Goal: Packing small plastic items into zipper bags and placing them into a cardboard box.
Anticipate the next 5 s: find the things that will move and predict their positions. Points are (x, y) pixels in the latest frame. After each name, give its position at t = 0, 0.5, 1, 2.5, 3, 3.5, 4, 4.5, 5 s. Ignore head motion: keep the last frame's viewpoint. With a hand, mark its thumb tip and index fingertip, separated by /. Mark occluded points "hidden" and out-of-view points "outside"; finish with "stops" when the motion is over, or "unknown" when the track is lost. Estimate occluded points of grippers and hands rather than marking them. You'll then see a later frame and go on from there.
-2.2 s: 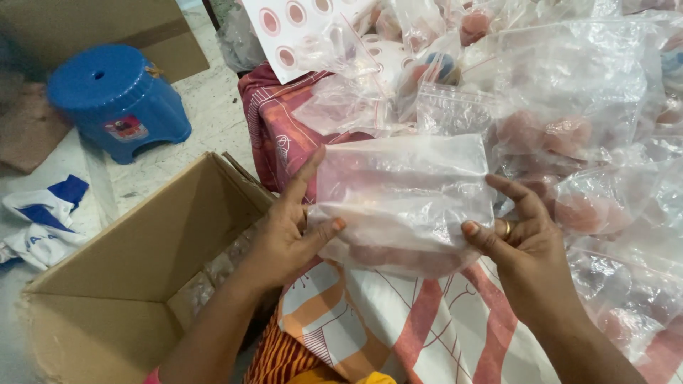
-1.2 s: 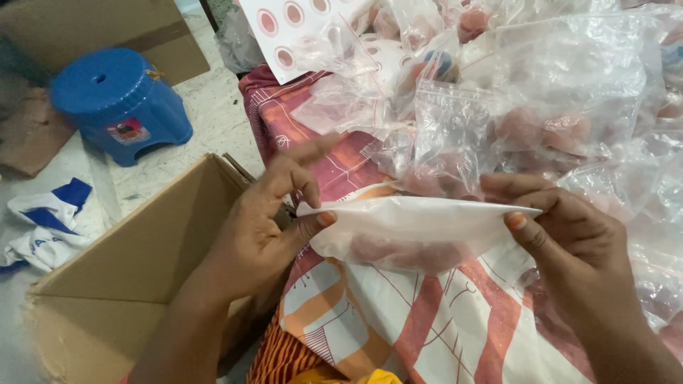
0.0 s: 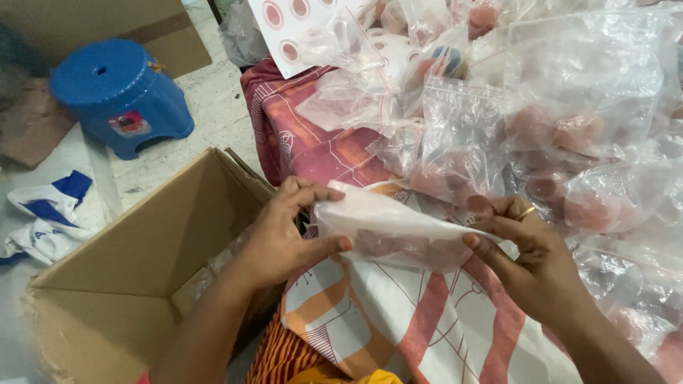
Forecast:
frosted zipper bag of pink plastic pieces: (397, 227) (332, 201) (197, 228) hidden hidden hidden hidden hidden hidden
small clear zipper bag of pink plastic pieces: (459, 147) (459, 147) (459, 147) (459, 147) (459, 147) (474, 160) (448, 218) (454, 223) (440, 225)
left hand: (342, 230)/(339, 198) (215, 170)/(280, 169) (178, 218)/(186, 211) (182, 239)/(185, 216) (328, 198)/(329, 171) (459, 174)/(428, 131) (414, 232)/(426, 195) (419, 220)/(415, 185) (388, 189)/(363, 151)
right hand: (469, 244)/(463, 231) (413, 174)/(394, 185) (225, 210)/(237, 201) (195, 233)/(184, 226) (388, 195)/(378, 155) (520, 195)/(525, 187) (498, 202)/(495, 196) (531, 205)/(523, 213) (503, 227)/(534, 227)

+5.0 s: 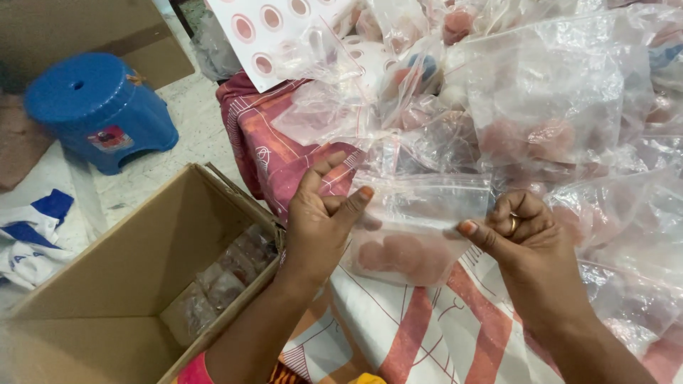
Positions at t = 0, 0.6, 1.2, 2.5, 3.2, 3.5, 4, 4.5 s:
small clear zipper bag of pink plastic pieces: (414, 227) (414, 240) (415, 238) (435, 228) (439, 227) (437, 227) (440, 235) (445, 239)
left hand: (370, 196)/(348, 162) (371, 208)/(373, 196) (396, 221)/(396, 212) (412, 238)/(420, 210) (404, 213)/(414, 212) (400, 207)/(400, 216) (394, 199)/(379, 186) (421, 221)/(401, 223)
right hand: (470, 227)/(496, 227) (480, 225)/(476, 218) (463, 233)/(464, 231) (509, 216)/(509, 213) (487, 221)/(482, 221) (500, 218)/(520, 220) (467, 248)/(469, 207) (476, 241)/(476, 212)

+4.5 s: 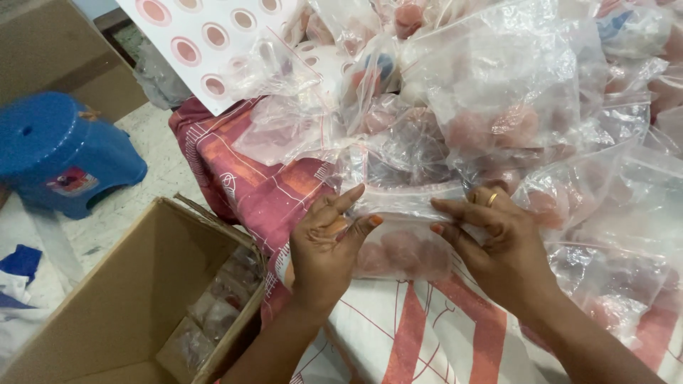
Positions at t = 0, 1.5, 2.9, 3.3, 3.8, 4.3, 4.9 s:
left hand: (379, 222)/(360, 227) (378, 218)/(358, 182) (364, 203)/(368, 229) (366, 206)/(372, 215) (375, 211)/(378, 212) (386, 216)/(378, 211) (387, 219)/(382, 201)
right hand: (439, 231)/(434, 202) (410, 264)/(413, 210) (434, 221)/(416, 230) (428, 228)/(416, 232) (396, 283)/(396, 224) (417, 235)/(401, 239) (425, 226)/(410, 221)

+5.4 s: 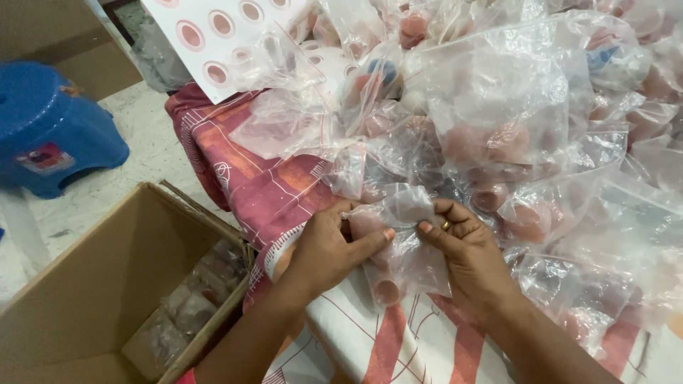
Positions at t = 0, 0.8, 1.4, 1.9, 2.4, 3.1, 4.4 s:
small clear zipper bag of pink plastic pieces: (400, 245) (399, 249) (402, 251) (399, 251) (400, 252) (401, 251) (406, 262)
left hand: (390, 236)/(379, 214) (391, 238)/(378, 211) (386, 230)/(374, 208) (385, 229)/(376, 213) (386, 230)/(382, 219) (386, 231)/(382, 223) (380, 227)/(369, 243)
right hand: (424, 225)/(426, 208) (417, 235)/(415, 202) (414, 229)/(405, 210) (412, 229)/(402, 212) (417, 225)/(405, 217) (417, 225)/(407, 219) (451, 208)/(420, 199)

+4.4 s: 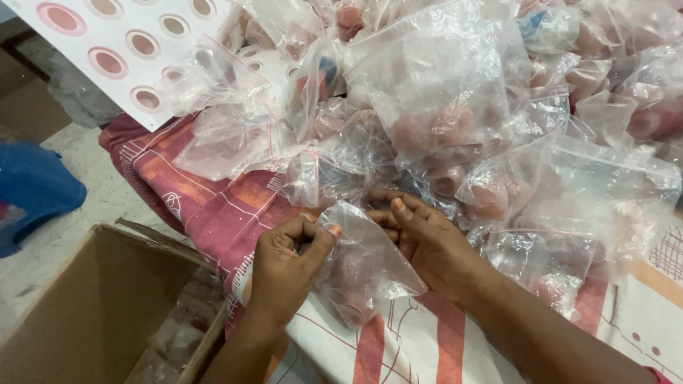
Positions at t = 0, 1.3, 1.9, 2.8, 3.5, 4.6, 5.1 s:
small clear zipper bag of pink plastic pieces: (365, 265) (346, 268) (347, 272) (341, 271) (346, 261) (60, 357) (145, 335)
left hand: (333, 233)/(324, 252) (327, 237)/(324, 251) (331, 240)/(313, 208) (306, 224)/(315, 235) (325, 237)/(330, 235) (42, 357)/(77, 329) (172, 319)/(180, 316)
right hand: (399, 202)/(372, 197) (357, 299)/(397, 288) (352, 267)/(365, 240) (351, 275)/(353, 246) (373, 246)/(366, 236) (96, 363)/(109, 354) (130, 350)/(129, 329)

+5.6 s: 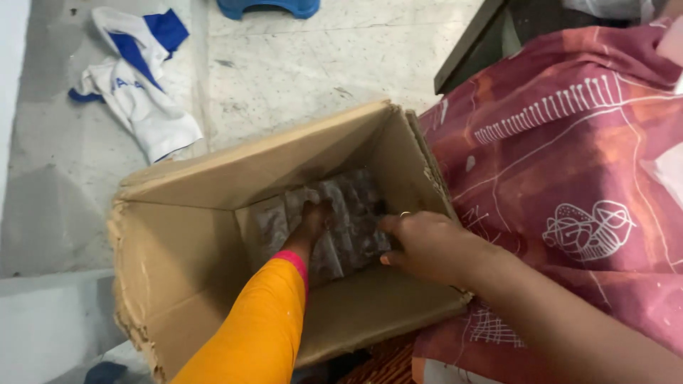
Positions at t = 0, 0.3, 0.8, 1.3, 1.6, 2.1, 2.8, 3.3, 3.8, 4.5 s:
left hand: (331, 197)/(321, 201) (327, 204)/(314, 198) (396, 227)/(403, 191) outside outside outside outside outside outside outside
right hand: (386, 261)/(386, 230) (398, 252)/(399, 233) (422, 269)/(407, 239) outside outside unknown

